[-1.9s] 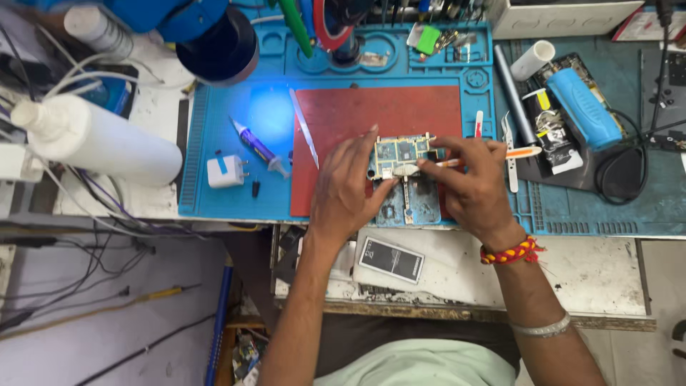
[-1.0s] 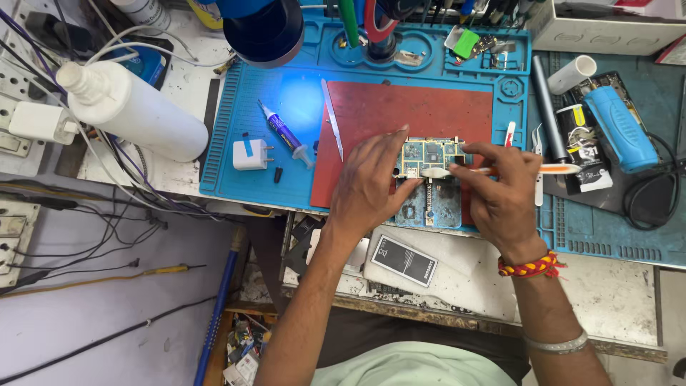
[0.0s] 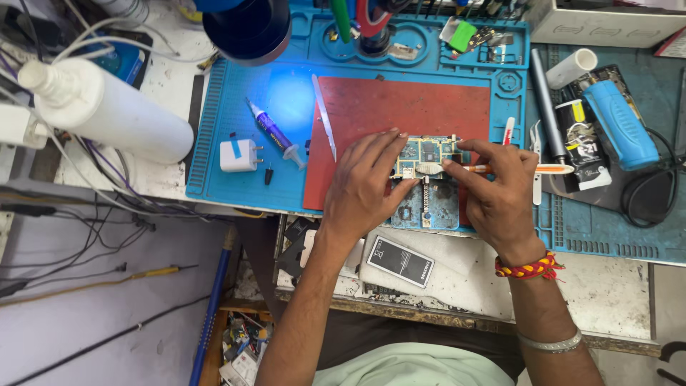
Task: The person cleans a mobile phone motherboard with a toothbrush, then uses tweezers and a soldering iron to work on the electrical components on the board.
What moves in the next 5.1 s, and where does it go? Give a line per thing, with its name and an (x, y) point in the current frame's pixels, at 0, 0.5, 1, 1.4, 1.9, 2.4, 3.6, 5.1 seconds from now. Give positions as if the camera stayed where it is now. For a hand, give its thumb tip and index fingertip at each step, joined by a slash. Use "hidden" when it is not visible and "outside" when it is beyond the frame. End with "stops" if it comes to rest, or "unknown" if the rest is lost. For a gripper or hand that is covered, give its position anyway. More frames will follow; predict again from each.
left hand: (413, 181)/(401, 135) (412, 184)/(394, 127) (413, 184)/(384, 116) (414, 184)/(386, 117) (409, 187)/(394, 122) (415, 190)/(389, 119) (362, 166)/(365, 114) (357, 162)/(354, 113)

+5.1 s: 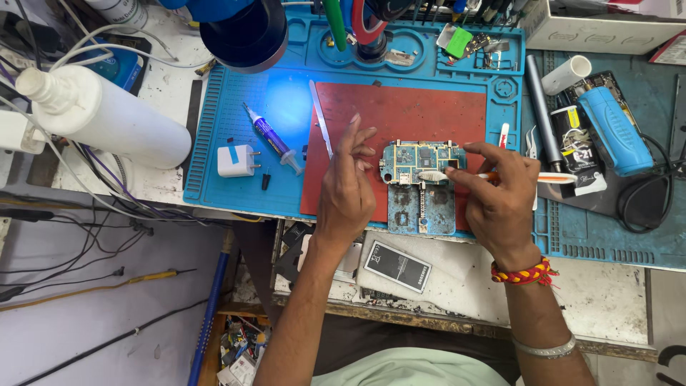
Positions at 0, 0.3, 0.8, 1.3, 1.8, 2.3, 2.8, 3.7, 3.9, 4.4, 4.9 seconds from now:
left hand: (356, 166)/(353, 117) (367, 163)/(351, 117) (363, 163)/(363, 118) (354, 158)/(355, 115) (354, 157)/(348, 115) (377, 160)/(374, 126) (408, 176)/(391, 138) (417, 185)/(397, 143) (416, 185)/(398, 144) (414, 188)/(398, 146) (407, 191)/(399, 136)

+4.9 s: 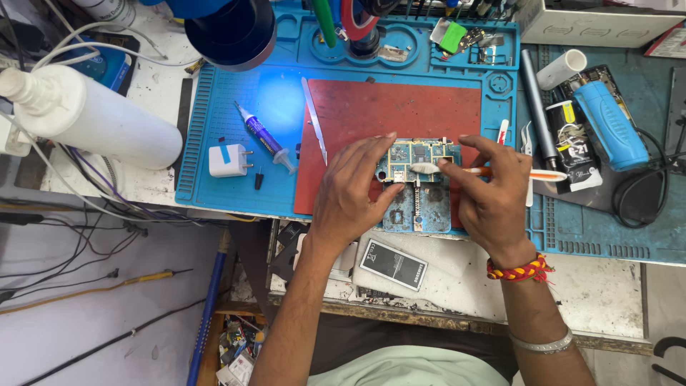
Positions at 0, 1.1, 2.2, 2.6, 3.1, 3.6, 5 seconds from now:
left hand: (401, 189)/(392, 133) (399, 188)/(384, 127) (365, 167)/(372, 125) (366, 164)/(372, 125) (371, 159)/(357, 116) (368, 156)/(349, 107) (364, 161)/(354, 112)

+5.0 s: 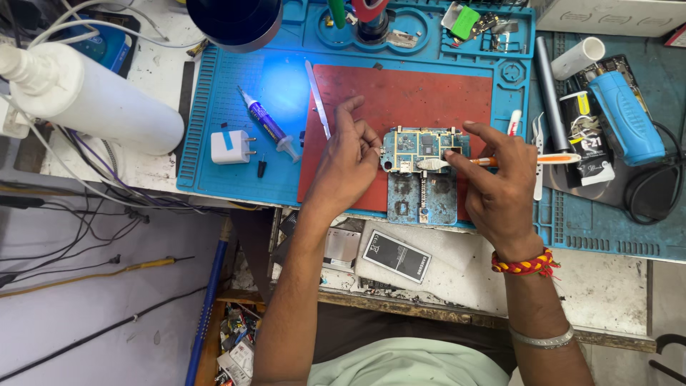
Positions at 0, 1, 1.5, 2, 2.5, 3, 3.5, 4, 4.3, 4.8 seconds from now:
left hand: (370, 150)/(361, 99) (372, 153)/(363, 102) (395, 151)/(367, 106) (384, 148)/(369, 118) (363, 143)/(362, 124) (347, 149)/(350, 119) (414, 175)/(398, 117) (413, 177)/(397, 121) stops

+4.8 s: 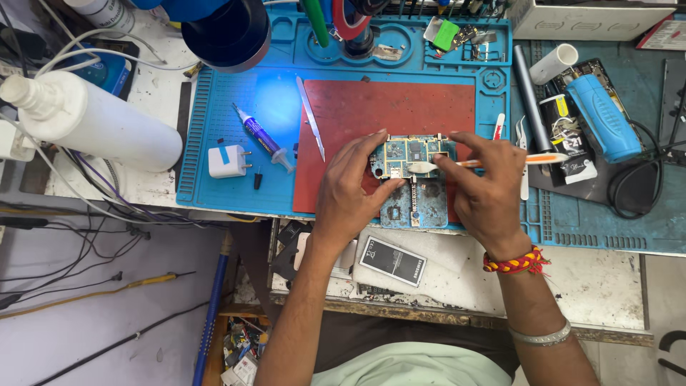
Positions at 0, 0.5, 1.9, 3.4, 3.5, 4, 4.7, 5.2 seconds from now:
orange and white toothbrush: (488, 163) (477, 162) (482, 165) (481, 163) (477, 163) (481, 164) (481, 163) (502, 164)
left hand: (402, 183)/(383, 132) (402, 183)/(383, 132) (401, 184)/(380, 133) (399, 184)/(378, 133) (399, 184)/(379, 134) (360, 153)/(344, 122) (336, 119)/(314, 112) (312, 117)/(294, 113)
right hand: (454, 170)/(434, 160) (452, 175)/(424, 162) (450, 174)/(428, 164) (451, 175)/(427, 163) (450, 176)/(425, 163) (450, 175)/(427, 162) (450, 176)/(427, 165) (481, 165)/(455, 153)

